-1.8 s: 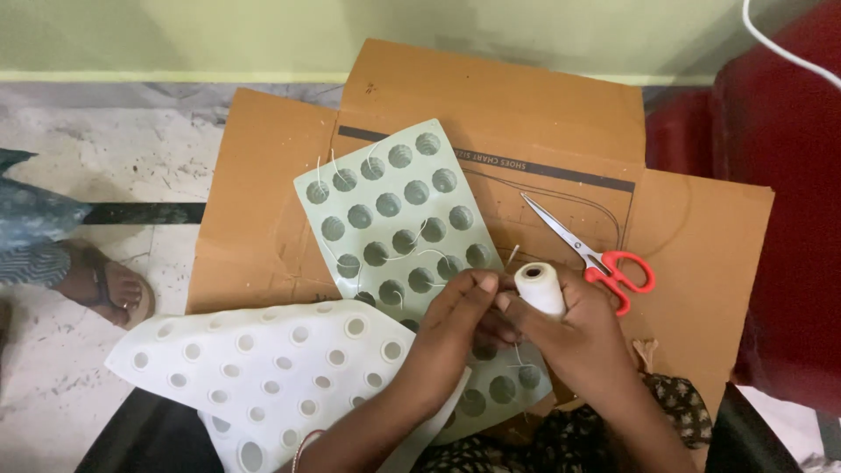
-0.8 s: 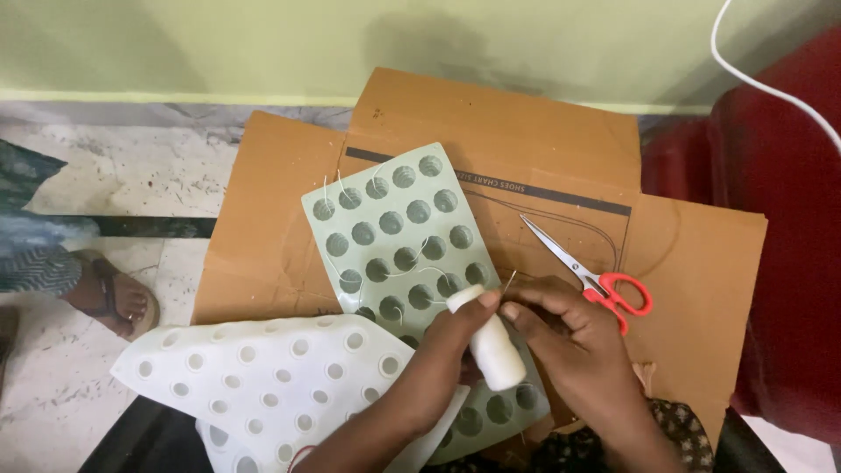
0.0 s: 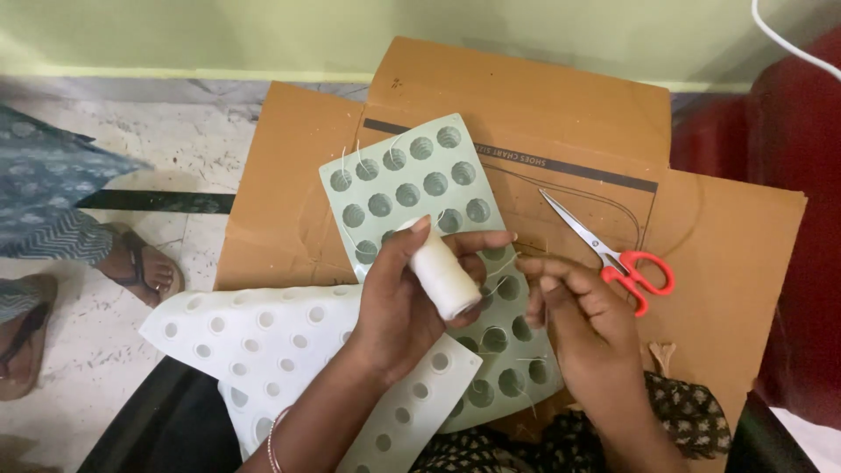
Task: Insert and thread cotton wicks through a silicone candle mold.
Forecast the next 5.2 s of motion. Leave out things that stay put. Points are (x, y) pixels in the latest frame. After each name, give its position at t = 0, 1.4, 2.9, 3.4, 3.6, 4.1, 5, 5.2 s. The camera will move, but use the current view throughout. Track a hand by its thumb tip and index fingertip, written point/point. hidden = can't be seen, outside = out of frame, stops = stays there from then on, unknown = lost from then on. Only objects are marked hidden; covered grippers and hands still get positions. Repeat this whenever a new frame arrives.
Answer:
white spool of cotton wick thread: (440, 271) (439, 337) (429, 276) (527, 175) (469, 220) (430, 219) (364, 301) (351, 304)
red-handled scissors: (608, 256) (608, 256) (603, 257) (708, 224) (657, 246) (521, 307) (519, 264) (521, 263)
left hand: (423, 219)/(502, 244) (479, 328)/(483, 313) (468, 266)/(468, 236) (577, 167)/(563, 117) (491, 200)/(470, 151) (436, 165)/(444, 152) (384, 239)/(407, 231) (370, 242)/(397, 237)
right hand: (546, 284)/(526, 266) (687, 248)/(670, 251) (618, 294)/(634, 267) (705, 278)/(698, 270) (670, 272)/(623, 277) (568, 319)/(521, 355) (544, 276)/(509, 313) (548, 274)/(514, 311)

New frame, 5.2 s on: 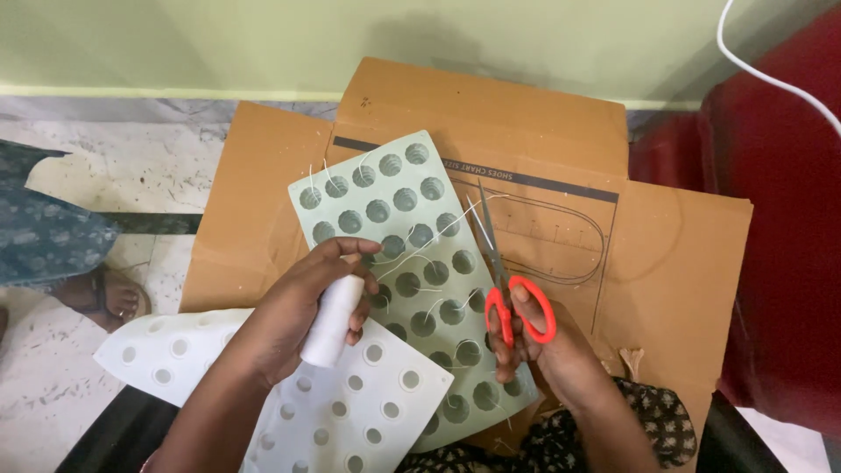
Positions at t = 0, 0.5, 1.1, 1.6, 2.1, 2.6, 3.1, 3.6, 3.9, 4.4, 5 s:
white spool of cotton wick thread: (332, 321) (319, 310) (332, 293) (354, 303) (329, 329) (312, 325) (317, 318) (324, 285) (371, 306) (353, 330) (352, 323)
red-handled scissors: (501, 273) (496, 273) (496, 271) (501, 271) (500, 270) (501, 272) (512, 271) (491, 312) (473, 320) (468, 320) (463, 321)
left hand: (351, 257)/(378, 251) (343, 244)/(371, 245) (347, 233)/(386, 224) (372, 245)/(412, 237) (347, 274)/(387, 264) (329, 269)/(367, 264) (334, 261)/(369, 257) (337, 226)/(369, 221) (388, 242)/(422, 237) (396, 304)/(400, 286) (394, 299)/(390, 314)
right hand: (527, 284)/(496, 321) (525, 288)/(501, 324) (529, 285)/(508, 327) (533, 283)/(514, 316) (534, 282)/(517, 313) (531, 284)/(518, 320) (540, 286)/(530, 321) (558, 330)/(481, 369) (540, 337)/(482, 385) (511, 333)/(483, 388) (500, 335)/(478, 386)

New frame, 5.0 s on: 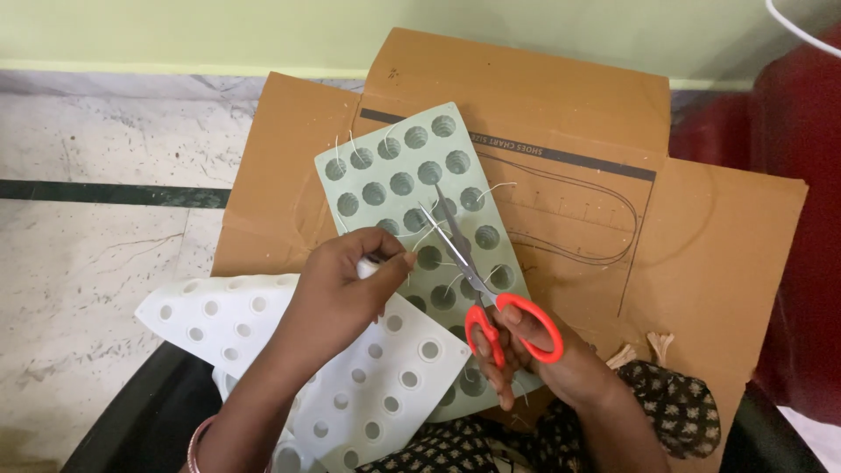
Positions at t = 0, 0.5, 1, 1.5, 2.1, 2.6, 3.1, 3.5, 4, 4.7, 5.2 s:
white spool of cotton wick thread: (368, 281) (366, 279) (351, 276) (353, 278) (360, 281) (397, 233) (439, 216) (444, 220) (428, 228) (412, 223) (422, 216)
red-handled scissors: (480, 286) (480, 282) (480, 283) (479, 286) (473, 288) (516, 260) (542, 238) (539, 237) (537, 237) (547, 235) (518, 257)
left hand: (410, 260)/(406, 275) (410, 262)/(405, 279) (394, 258)/(388, 276) (397, 258)/(391, 273) (403, 263)/(399, 281) (442, 215)/(433, 233) (478, 187)/(471, 199) (486, 194)/(478, 208) (468, 202)/(462, 214) (457, 188)/(451, 204) (463, 164)/(463, 179)
right hand: (516, 300)/(492, 353) (513, 298)/(490, 350) (512, 298)/(493, 349) (513, 300)/(496, 353) (506, 304)/(501, 354) (540, 281)/(523, 328) (563, 251)/(545, 294) (573, 250)/(538, 296) (568, 250)/(541, 298) (570, 249)/(544, 291) (557, 279)/(516, 314)

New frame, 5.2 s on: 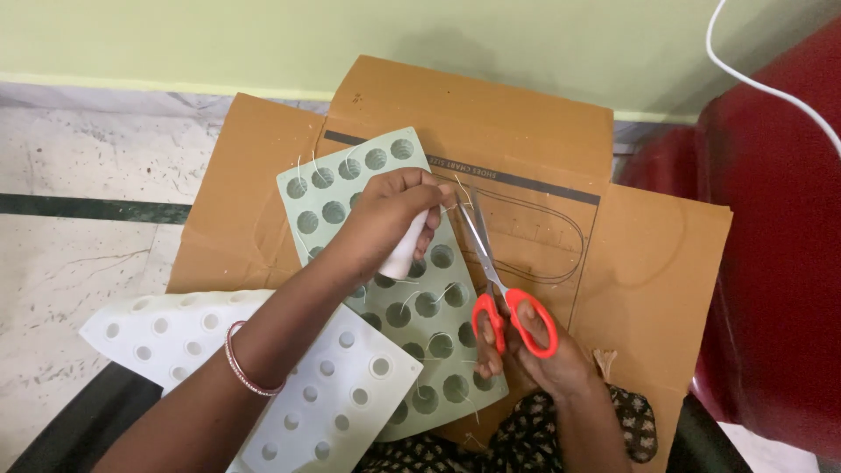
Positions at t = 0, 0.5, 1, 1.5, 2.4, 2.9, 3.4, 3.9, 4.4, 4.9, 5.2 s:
white spool of cotton wick thread: (406, 239) (444, 294) (448, 299) (444, 295) (405, 234) (415, 240) (418, 235) (450, 244) (431, 244) (474, 324) (486, 333)
red-handled scissors: (495, 280) (581, 242) (592, 250) (598, 251) (477, 285) (483, 285) (484, 285) (509, 270) (547, 263) (629, 256) (626, 258)
left hand: (446, 192)/(446, 206) (498, 263)/(500, 271) (502, 272)/(505, 263) (487, 279)/(489, 287) (438, 212)/(434, 222) (453, 221)/(442, 238) (452, 219)/(454, 233) (491, 196)/(487, 211) (463, 192)/(462, 208) (518, 275)/(519, 292) (522, 282)/(524, 296)
right hand: (532, 301)/(493, 336) (537, 278)/(521, 257) (538, 280)/(530, 278) (542, 277)/(535, 274) (531, 318)/(491, 351) (516, 311)/(476, 352) (509, 306)/(483, 356) (536, 293)/(501, 339) (548, 280)/(520, 304) (543, 281)/(557, 259) (545, 284)/(561, 268)

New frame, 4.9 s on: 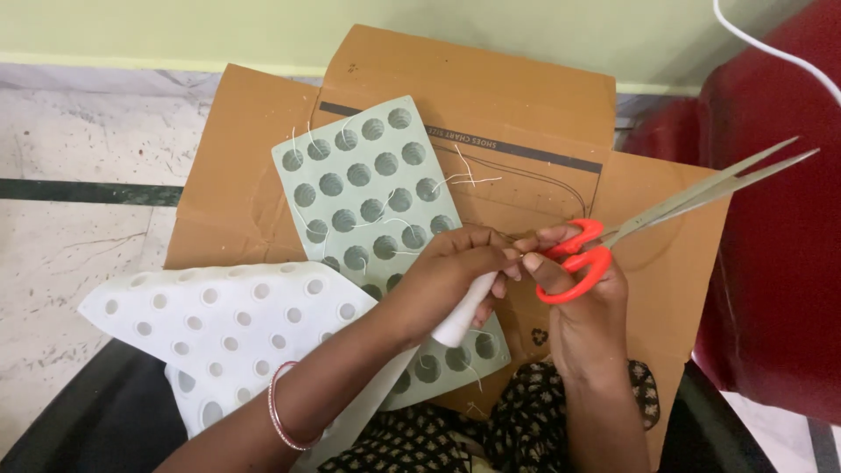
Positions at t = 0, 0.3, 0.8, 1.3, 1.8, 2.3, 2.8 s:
white spool of cotton wick thread: (464, 304) (477, 312) (439, 348) (382, 237) (388, 188) (406, 227) (384, 229)
red-handled scissors: (623, 230) (619, 233) (706, 243) (576, 218) (482, 253) stops
left hand: (509, 253)/(510, 270) (513, 260)/(516, 274) (495, 312)/(496, 306) (434, 222)/(423, 243) (432, 159)/(423, 184) (450, 209)/(440, 230) (426, 191)/(424, 211)
right hand: (535, 259)/(549, 235) (537, 262)/(553, 245) (602, 247)/(629, 230) (562, 245)/(541, 247) (555, 272)/(482, 328) (529, 269)/(483, 323) (511, 272)/(487, 318)

